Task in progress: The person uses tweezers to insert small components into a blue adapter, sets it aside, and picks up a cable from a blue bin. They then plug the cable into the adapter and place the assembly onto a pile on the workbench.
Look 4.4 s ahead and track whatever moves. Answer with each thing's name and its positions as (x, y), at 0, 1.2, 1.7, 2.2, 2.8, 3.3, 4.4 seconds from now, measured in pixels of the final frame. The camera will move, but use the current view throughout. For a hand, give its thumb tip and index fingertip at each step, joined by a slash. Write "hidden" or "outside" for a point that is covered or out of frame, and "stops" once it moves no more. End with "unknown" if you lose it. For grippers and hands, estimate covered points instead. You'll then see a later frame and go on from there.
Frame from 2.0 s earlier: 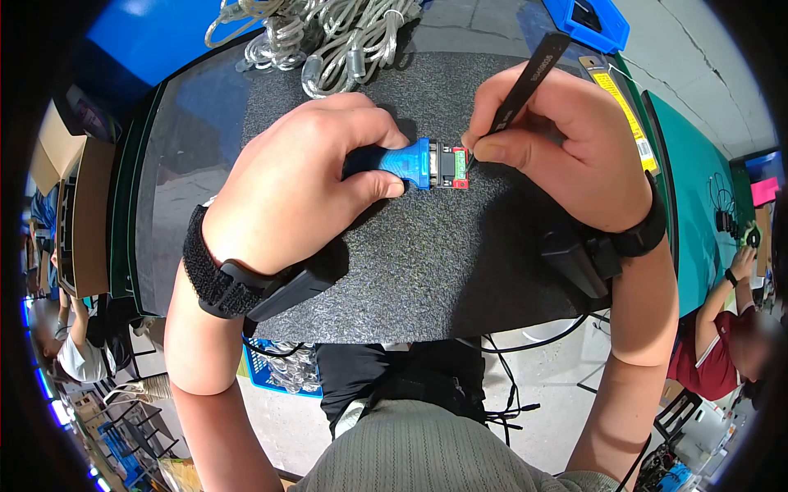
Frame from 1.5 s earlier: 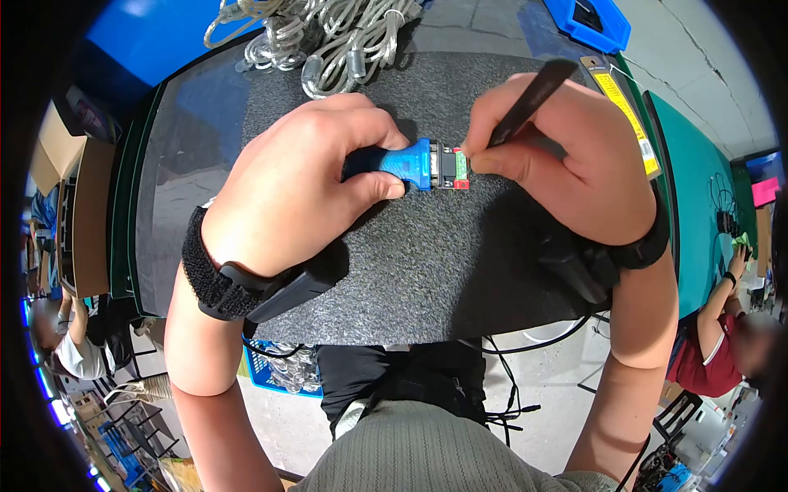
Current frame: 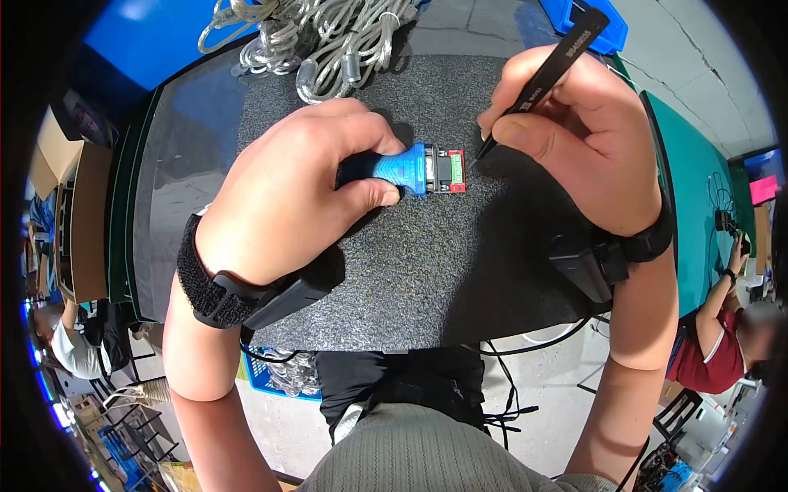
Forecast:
black tweezers: (539, 85) (520, 95) (519, 96) (527, 87) (525, 83) (522, 92) (514, 84)
right hand: (495, 132)/(493, 103) (478, 142)/(480, 115) (478, 143)/(479, 117) (483, 134)/(483, 108) (486, 126)/(483, 101) (478, 135)/(481, 107) (465, 133)/(467, 104)

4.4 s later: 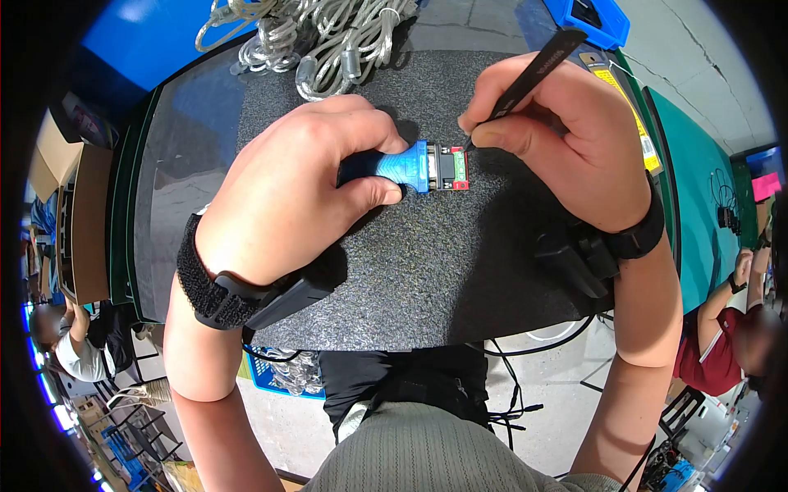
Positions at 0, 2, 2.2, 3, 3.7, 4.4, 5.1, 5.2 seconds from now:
black tweezers: (522, 87) (526, 88) (528, 93) (544, 97) (536, 119) (530, 127) stops
right hand: (473, 137)/(475, 107) (479, 135)/(484, 110) (483, 136)/(488, 111) (498, 146)/(498, 113) (489, 172)/(492, 150) (487, 173)/(488, 155) stops

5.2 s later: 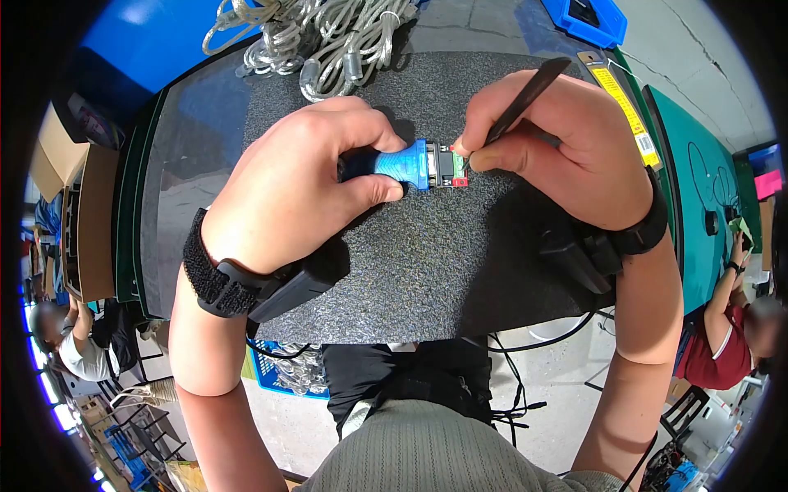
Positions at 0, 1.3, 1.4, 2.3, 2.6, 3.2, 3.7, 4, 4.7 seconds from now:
black tweezers: (516, 111) (532, 92) (537, 101) (599, 147) (647, 193) (647, 193) (647, 193) (647, 193) hidden
blue serial adapter with coiled silver cable: (399, 165) (400, 164) (400, 164) (439, 154) (491, 60) (549, 11) (564, 4) (544, 8) (515, 24)
left hand: (387, 197)/(383, 154) (384, 186)/(387, 123) (378, 179)/(377, 114) (402, 226)/(436, 112) (345, 212)/(342, 94) (347, 105)/(377, 60) (372, 94)/(417, 81) (387, 102)/(358, 8) (357, 126)/(360, 69)
right hand: (471, 157)/(474, 139) (520, 85)/(512, 56) (527, 94)/(521, 67) (496, 190)/(477, 93) (561, 57)/(529, 12) (619, 25)/(595, 8) (641, 22)/(612, 8) (603, 13)/outside (571, 50)/outside

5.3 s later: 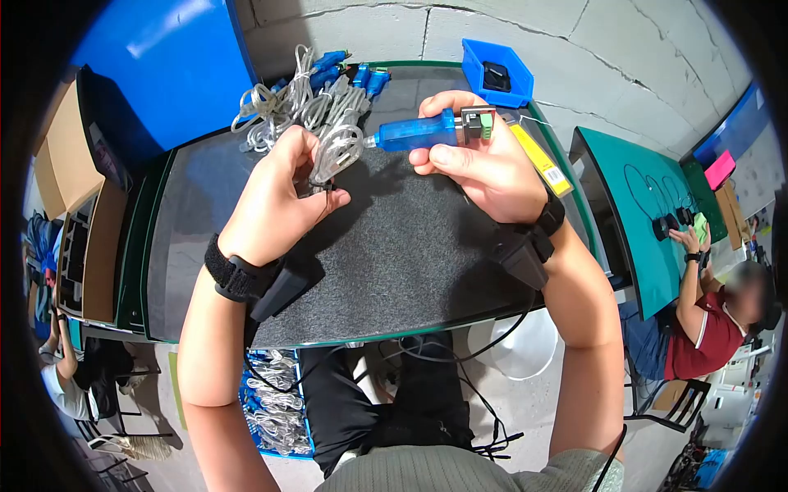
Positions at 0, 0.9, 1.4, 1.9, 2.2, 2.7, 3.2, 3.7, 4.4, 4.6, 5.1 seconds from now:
blue serial adapter with coiled silver cable: (414, 133) (416, 146) (412, 142) (409, 126) (414, 117) (417, 116) (422, 112) (429, 113) (436, 114) (434, 118) (428, 116)
left hand: (331, 197)/(316, 166) (337, 196)/(317, 158) (337, 202)/(317, 163) (342, 196)/(337, 166) (348, 198)/(344, 161) (355, 198)/(341, 171) (355, 187)/(355, 164) (344, 195)/(382, 177) (326, 178)/(368, 179) (324, 180)/(364, 181) (331, 181)/(363, 189)
right hand: (437, 152)/(424, 107) (435, 168)/(430, 128) (431, 161)/(411, 114) (450, 133)/(418, 80) (465, 119)/(434, 64) (479, 109)/(440, 70) (461, 123)/(443, 65) (463, 109)/(442, 74) (453, 115)/(433, 77) (449, 123)/(430, 81) (446, 121)/(425, 82)

